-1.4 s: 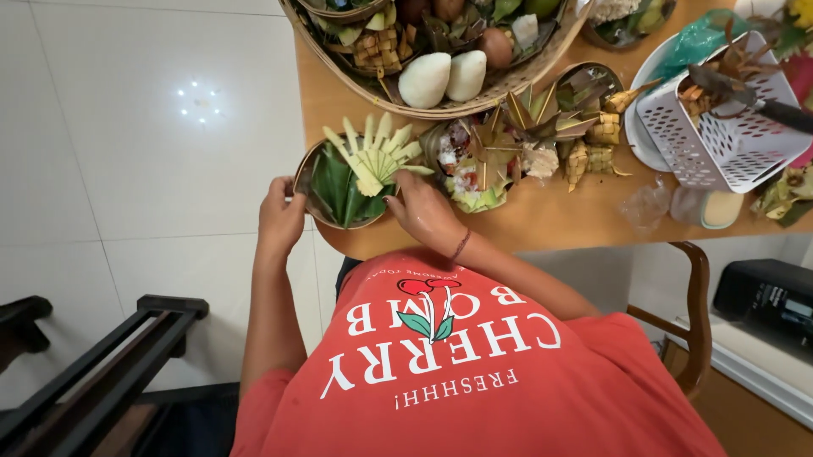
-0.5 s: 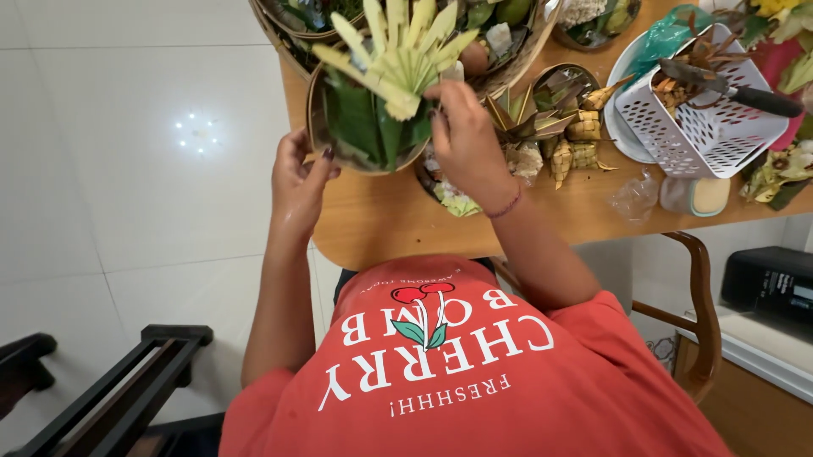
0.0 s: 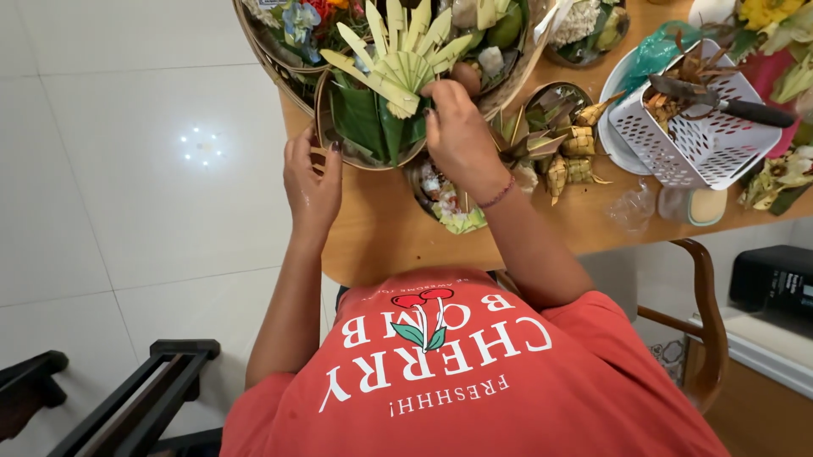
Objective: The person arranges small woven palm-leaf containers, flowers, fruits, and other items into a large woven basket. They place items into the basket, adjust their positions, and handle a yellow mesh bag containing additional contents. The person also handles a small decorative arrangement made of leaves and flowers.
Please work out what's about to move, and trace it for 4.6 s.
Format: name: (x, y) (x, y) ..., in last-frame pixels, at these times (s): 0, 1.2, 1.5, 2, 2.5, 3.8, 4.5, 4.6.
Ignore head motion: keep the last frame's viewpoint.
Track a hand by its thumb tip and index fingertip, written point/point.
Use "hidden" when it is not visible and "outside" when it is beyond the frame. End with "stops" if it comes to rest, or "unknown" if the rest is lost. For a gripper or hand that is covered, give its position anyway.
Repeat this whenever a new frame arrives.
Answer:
left hand: (332, 149)/(323, 127) (326, 127)/(319, 103) (316, 127)/(317, 113) (325, 128)/(315, 110) (331, 139)/(340, 159) (316, 149)/(306, 129) (317, 157)/(312, 135) (323, 159)/(321, 138)
right hand: (431, 114)/(424, 97) (435, 114)/(426, 85) (429, 123)/(421, 91) (431, 127)/(425, 95) (449, 119)/(445, 87) (419, 138)/(429, 95) (425, 128)/(431, 89) (435, 121)/(439, 82)

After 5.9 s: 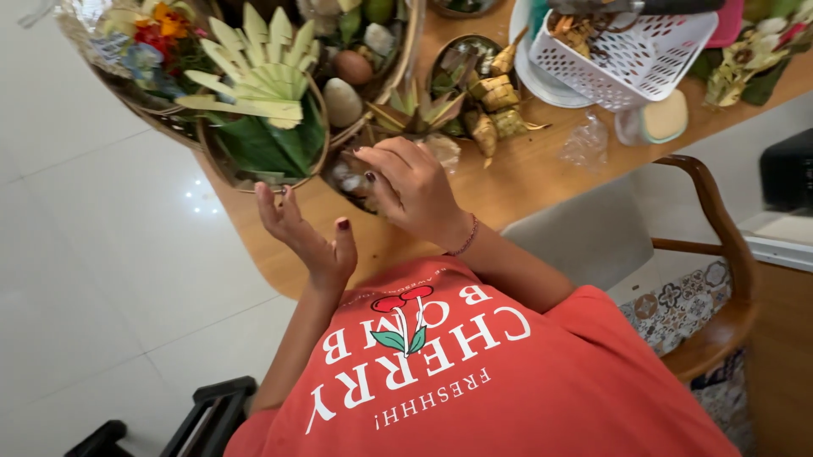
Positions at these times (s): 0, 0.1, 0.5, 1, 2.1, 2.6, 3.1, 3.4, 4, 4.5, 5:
offering bowl with brown palm-leaf stars: (379, 163) (379, 163) (379, 163) (379, 163) (381, 169) (392, 170) (399, 180) stops
left hand: (348, 217)/(285, 186) (379, 214)/(322, 181) (432, 200)/(377, 184) (373, 222)/(346, 223) (338, 195)/(324, 180) (345, 200)/(345, 190) (358, 217)/(356, 206) (361, 217)/(359, 208) (423, 204)/(389, 192) (558, 154)/(554, 122) (680, 107)/(692, 72)
right hand: (372, 172)/(356, 152) (413, 167)/(398, 150) (562, 127)/(554, 124) (536, 126)/(527, 107) (448, 184)/(443, 188) (444, 180)/(432, 151) (449, 189)/(440, 169) (449, 191)/(442, 168) (521, 187)/(498, 172) (597, 154)/(589, 145) (753, 93)/(751, 85)

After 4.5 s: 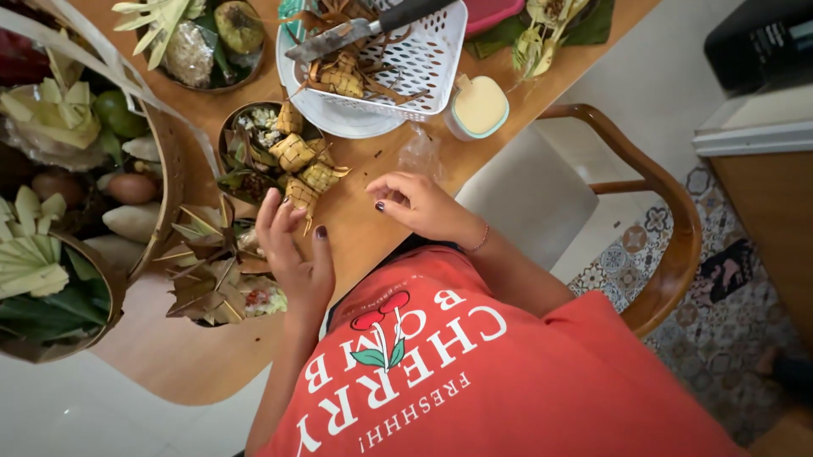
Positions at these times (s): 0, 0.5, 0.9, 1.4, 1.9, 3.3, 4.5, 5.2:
offering bowl with banana, citrus and palm tassels: (556, 13) (556, 13) outside outside outside (353, 97) (345, 108) (345, 108)
left hand: (319, 224)/(289, 200) (422, 134)/(405, 99) (539, 30)/outside (548, 28)/outside (535, 49)/(530, 7) (243, 343)/(213, 330) (305, 256)/(258, 215) (323, 246)/(298, 204)
right hand: (379, 198)/(371, 189) (562, 50)/(557, 42) (588, 16)/(590, 13) (599, 14)/(598, 1) (624, 10)/outside (412, 103)/(407, 92) (400, 110)/(391, 90) (400, 106)/(390, 87)

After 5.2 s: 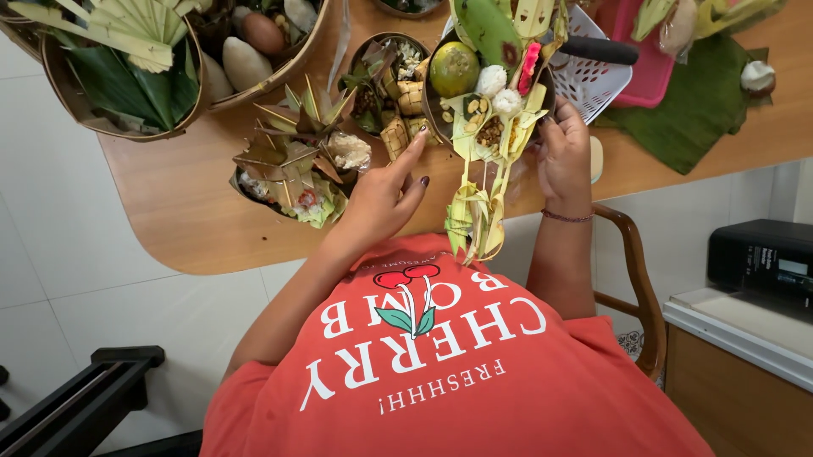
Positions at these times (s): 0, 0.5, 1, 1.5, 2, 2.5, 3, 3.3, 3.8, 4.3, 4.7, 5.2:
offering bowl with banana, citrus and palm tassels: (489, 89) (467, 82) (412, 85) (406, 83) (411, 88) (410, 90) (402, 90) (402, 87) (407, 88) (408, 101) (395, 116) (404, 122)
left hand: (420, 184)/(425, 136) (414, 162)/(401, 118) (388, 144)/(378, 115) (379, 152)/(368, 114) (383, 155)/(378, 117) (385, 159)/(372, 117) (380, 163)/(368, 122) (379, 160)/(369, 123) (387, 165)/(366, 122) (330, 142)/(370, 108) (358, 154)/(369, 132) (357, 150)/(371, 128)
right hand: (541, 114)/(543, 95) (524, 106)/(523, 85) (475, 102)/(470, 76) (471, 100)/(474, 61) (508, 107)/(509, 56) (426, 111)/(435, 88) (420, 93)/(426, 93) (456, 79)/(442, 67) (483, 103)/(474, 79) (481, 95)/(468, 74) (467, 95)/(453, 74) (466, 138)/(470, 103)

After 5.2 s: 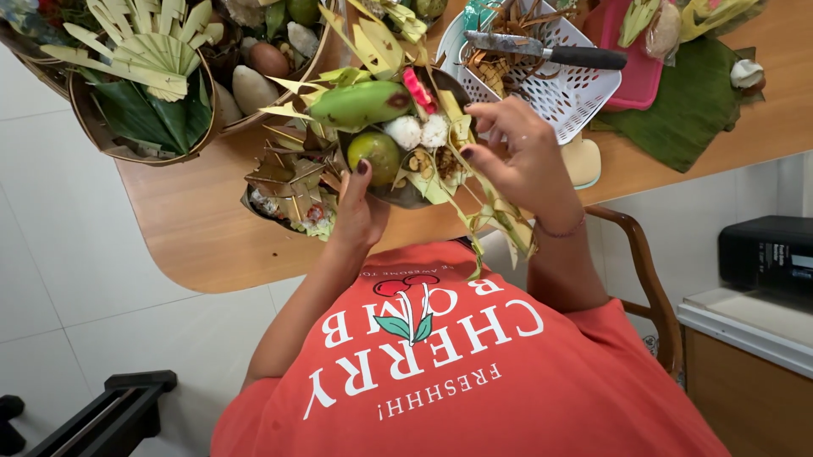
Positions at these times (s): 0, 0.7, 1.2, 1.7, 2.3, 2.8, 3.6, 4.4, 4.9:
offering bowl with banana, citrus and palm tassels: (406, 135) (418, 142) (418, 146) (429, 151) (418, 147) (421, 150) (426, 131) (450, 112) (449, 111)
left hand: (363, 163)/(376, 141) (384, 176)/(390, 150) (383, 170)/(388, 151) (401, 179)/(402, 159) (375, 159)/(391, 149) (383, 165)/(391, 147) (390, 142)/(398, 132) (421, 124)/(423, 116) (420, 130)/(422, 120)
right hand: (467, 145)/(468, 111) (495, 152)/(483, 114) (489, 159)/(475, 130) (464, 128)/(471, 117) (451, 111)/(447, 100) (404, 119)/(406, 91) (471, 94)/(455, 93) (507, 141)/(498, 134) (485, 160)/(485, 157)

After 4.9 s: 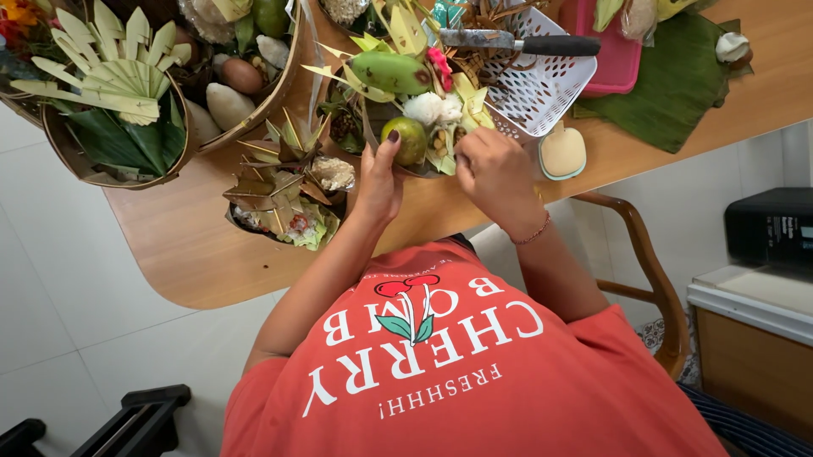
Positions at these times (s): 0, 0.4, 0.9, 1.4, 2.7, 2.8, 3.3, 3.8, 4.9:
offering bowl with banana, citrus and palm tassels: (422, 112) (418, 113) (412, 116) (413, 121) (404, 124) (404, 123) (409, 128) (405, 131) (393, 135)
left hand: (394, 133)/(396, 123) (390, 134)/(395, 125) (391, 138)/(390, 126) (380, 136)/(389, 129) (366, 134)/(383, 132) (366, 135)/(382, 133) (371, 140)/(383, 131) (364, 145)/(379, 136) (351, 156)/(364, 139)
right hand: (462, 158)/(461, 156) (459, 158)/(456, 154) (433, 166)/(437, 173) (425, 158)/(433, 168) (429, 147)/(430, 149) (429, 145)/(436, 150) (404, 172)/(417, 180) (438, 145)/(433, 150) (451, 151)/(442, 113)

